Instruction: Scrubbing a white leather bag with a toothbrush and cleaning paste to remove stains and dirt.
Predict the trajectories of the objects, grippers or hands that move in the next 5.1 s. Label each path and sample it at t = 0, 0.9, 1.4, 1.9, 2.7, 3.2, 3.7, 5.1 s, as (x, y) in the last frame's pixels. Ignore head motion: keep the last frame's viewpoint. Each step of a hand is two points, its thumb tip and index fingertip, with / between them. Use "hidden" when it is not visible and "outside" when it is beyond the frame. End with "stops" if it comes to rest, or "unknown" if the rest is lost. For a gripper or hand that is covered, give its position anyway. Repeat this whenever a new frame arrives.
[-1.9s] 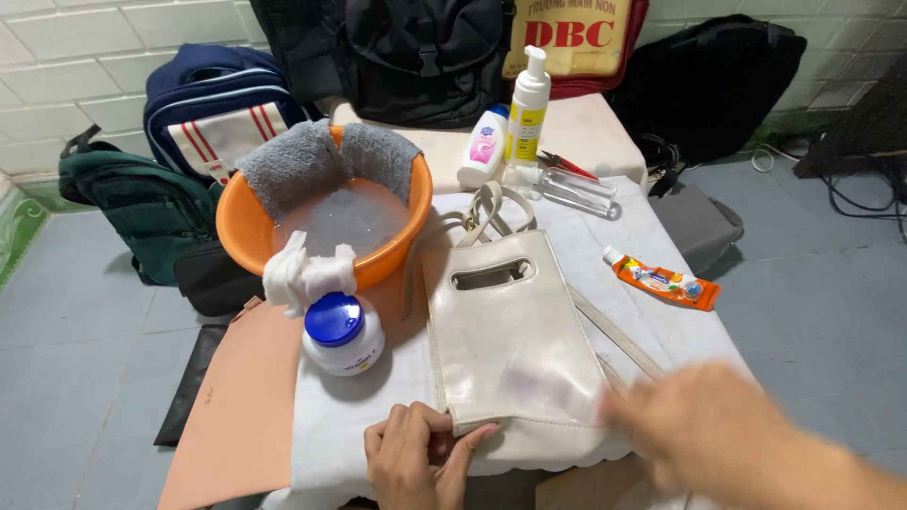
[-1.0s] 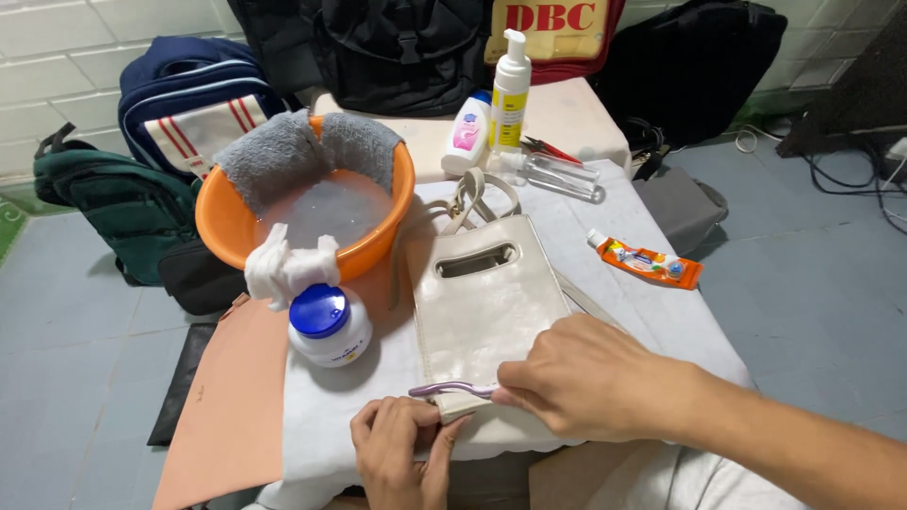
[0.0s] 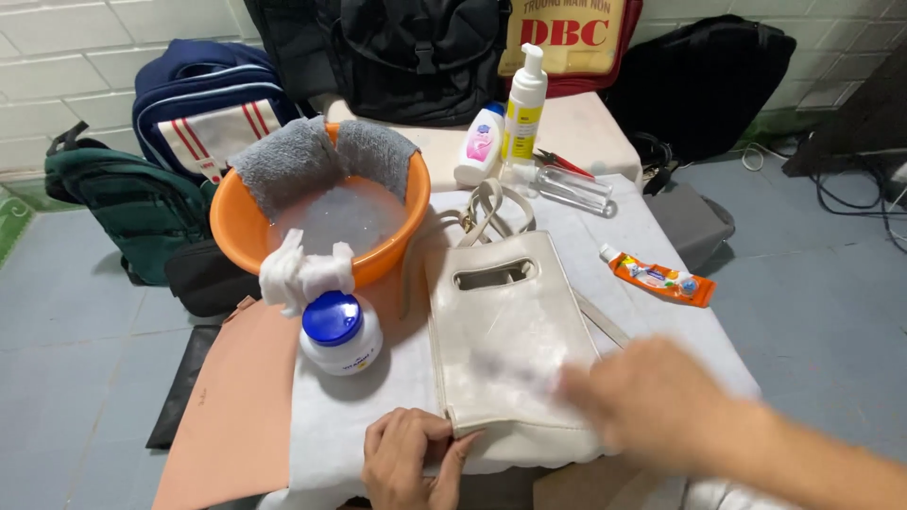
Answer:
purple and white toothbrush: (539, 380) (543, 338) (507, 348) (531, 412) (525, 418) (514, 411) (502, 405) (537, 303)
right hand: (573, 396)/(583, 391) (564, 343)/(604, 350) (530, 354)/(560, 351) (558, 423)/(594, 433) (560, 423)/(552, 404) (544, 424)/(537, 398) (530, 411)/(516, 387) (591, 341)/(542, 300)

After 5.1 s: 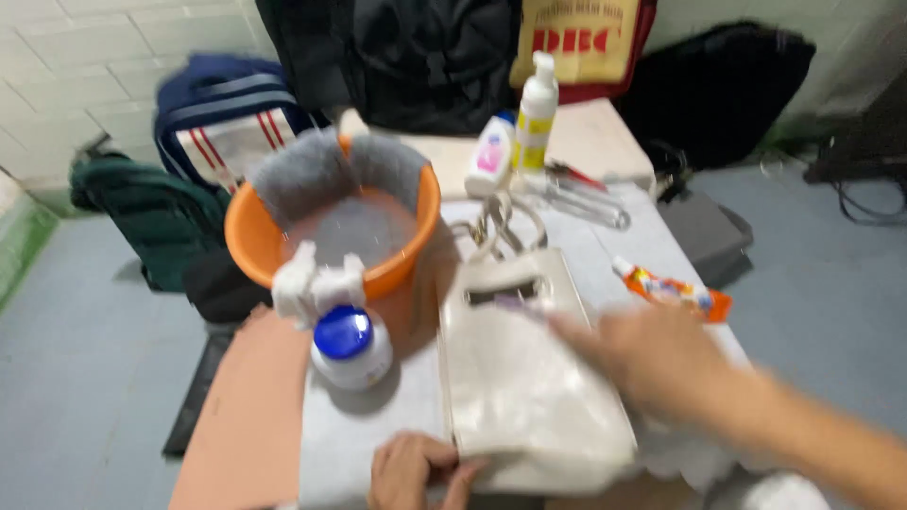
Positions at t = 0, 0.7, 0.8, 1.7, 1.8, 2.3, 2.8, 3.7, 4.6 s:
purple and white toothbrush: (546, 317) (566, 412) (582, 334) (606, 344) (556, 448) (534, 440) (496, 421) (505, 298) (470, 327)
white leather bag: (529, 361) (520, 365) (522, 363) (528, 365) (527, 368) (528, 367) (525, 358) (523, 354) (513, 348)
left hand: (478, 463)/(456, 472) (478, 466)/(457, 473) (476, 458)/(456, 474) (479, 458)/(459, 467) (478, 460)/(461, 469) (478, 460)/(461, 471) (477, 462)/(458, 474) (471, 443)/(457, 451) (477, 432)/(463, 433)
right hand: (602, 356)/(552, 314) (643, 457)/(572, 416) (671, 373)/(610, 336) (705, 397)/(622, 346) (634, 487)/(565, 447) (604, 467)/(539, 438) (576, 459)/(507, 421) (562, 327)/(520, 302) (530, 358)/(486, 328)

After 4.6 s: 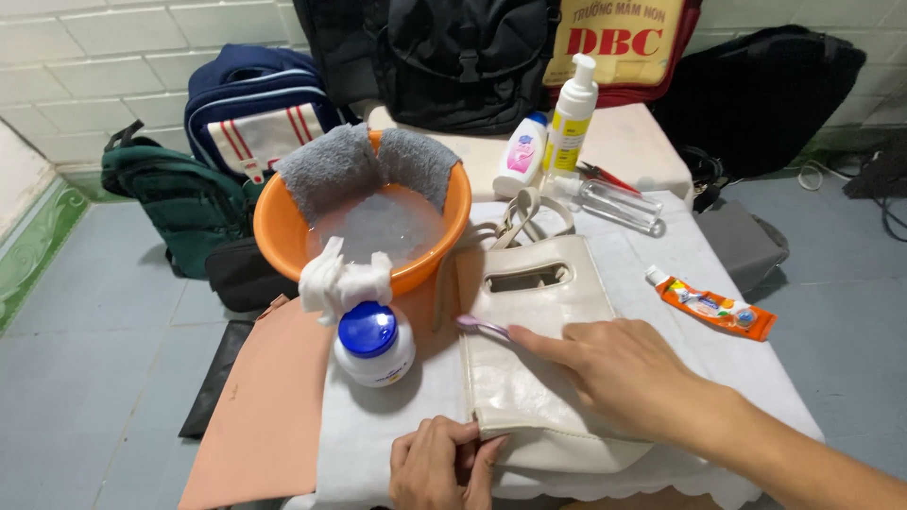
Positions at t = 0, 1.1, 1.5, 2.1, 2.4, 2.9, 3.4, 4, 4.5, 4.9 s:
purple and white toothbrush: (499, 330) (509, 274) (509, 280) (575, 287) (584, 310) (625, 306) (629, 356) (699, 432) (709, 441) (707, 444)
white leather bag: (541, 354) (548, 367) (545, 360) (551, 363) (551, 359) (557, 359) (556, 355) (555, 353) (554, 352) (571, 359)
left hand: (500, 438)/(487, 438) (495, 438)/(474, 429) (494, 434)/(475, 427) (496, 439)/(478, 431) (492, 440)/(476, 429) (497, 440)/(479, 429) (495, 439)/(479, 429) (498, 437)/(479, 425) (494, 436)/(477, 423) (519, 425)/(499, 411)
right hand: (559, 366)/(514, 333) (544, 300)/(522, 277) (548, 317)/(522, 289) (614, 335)/(588, 295) (618, 343)/(598, 321) (663, 348)/(641, 315) (683, 396)/(641, 364) (775, 492)/(719, 441) (738, 507)/(722, 465) (707, 503)/(678, 480)

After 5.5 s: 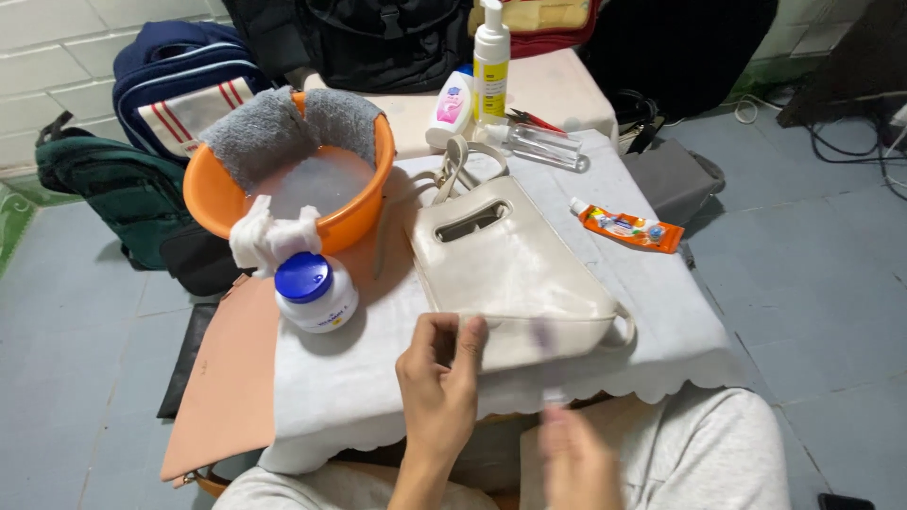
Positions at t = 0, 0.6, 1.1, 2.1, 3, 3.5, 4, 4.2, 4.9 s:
purple and white toothbrush: (551, 387) (506, 397) (555, 384) (585, 390) (546, 396) (577, 395) (529, 425) (595, 372) (587, 374)
left hand: (479, 324)/(473, 337) (487, 326)/(493, 336) (482, 325)/(477, 343) (483, 325)/(478, 349) (507, 376)/(477, 353) (506, 383)/(497, 367) (500, 393)/(501, 374) stops
right hand: (554, 425)/(547, 409) (508, 434)/(498, 430) (550, 420)/(540, 423) (584, 420)/(571, 435) (545, 431)/(537, 461) (576, 428)/(561, 458) (529, 454)/(522, 470) (588, 398)/(584, 432) (602, 402)/(582, 397)

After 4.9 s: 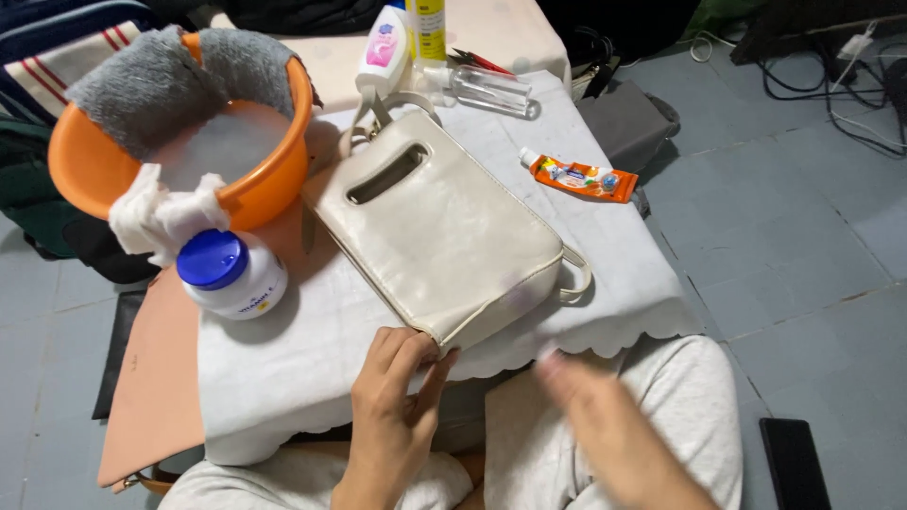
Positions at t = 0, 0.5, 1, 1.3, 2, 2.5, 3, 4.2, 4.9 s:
purple and white toothbrush: (540, 340) (538, 342) (539, 339) (512, 352) (521, 351) (582, 329) (620, 305) (626, 319) (564, 301)
white leather bag: (439, 231) (440, 234) (442, 236) (437, 233) (446, 236) (435, 237) (448, 232) (443, 191) (436, 289)
left hand: (447, 364)/(442, 359) (451, 365)/(447, 356) (453, 364)/(451, 354) (450, 361)/(448, 351) (454, 371)/(450, 353) (449, 368)/(441, 354) (537, 339)/(494, 294) (461, 237)/(417, 170) (370, 410)/(377, 364)
right hand: (554, 370)/(537, 363) (545, 388)/(532, 369) (545, 387)/(535, 357) (522, 397)/(502, 377) (528, 387)/(521, 374) (587, 363)/(573, 355) (633, 330)/(634, 389) (639, 348)/(627, 411) (570, 332)/(552, 377)

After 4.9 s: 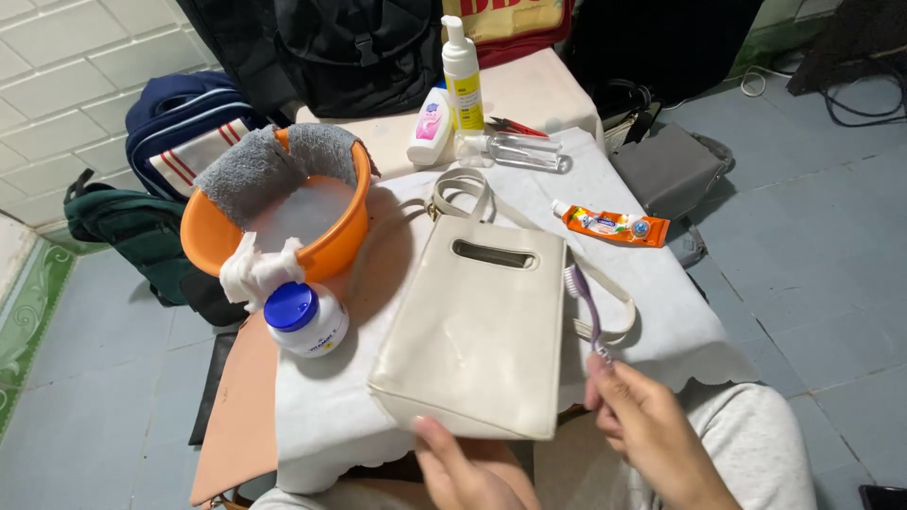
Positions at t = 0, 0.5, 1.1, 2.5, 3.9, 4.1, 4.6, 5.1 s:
purple and white toothbrush: (595, 337) (544, 274) (551, 255) (605, 251) (545, 270) (555, 279) (524, 221) (598, 171)
white leather bag: (475, 326) (476, 316) (468, 298) (478, 296) (481, 303) stops
orange toothpaste tube: (614, 225) (614, 225) (614, 225) (614, 225) (614, 225) (614, 225) (614, 225) (593, 202)
left hand: (419, 430)/(426, 393) (496, 404)/(495, 393) (481, 396)/(374, 372) (501, 380)/(439, 346) (503, 381)/(443, 347) stops
right hand: (602, 366)/(587, 410) (538, 306)/(555, 331) (579, 265)/(579, 266) (638, 259)/(635, 262) (602, 312)/(547, 263) (626, 319)/(560, 270) (553, 259)/(529, 216) (591, 212)/(595, 196)

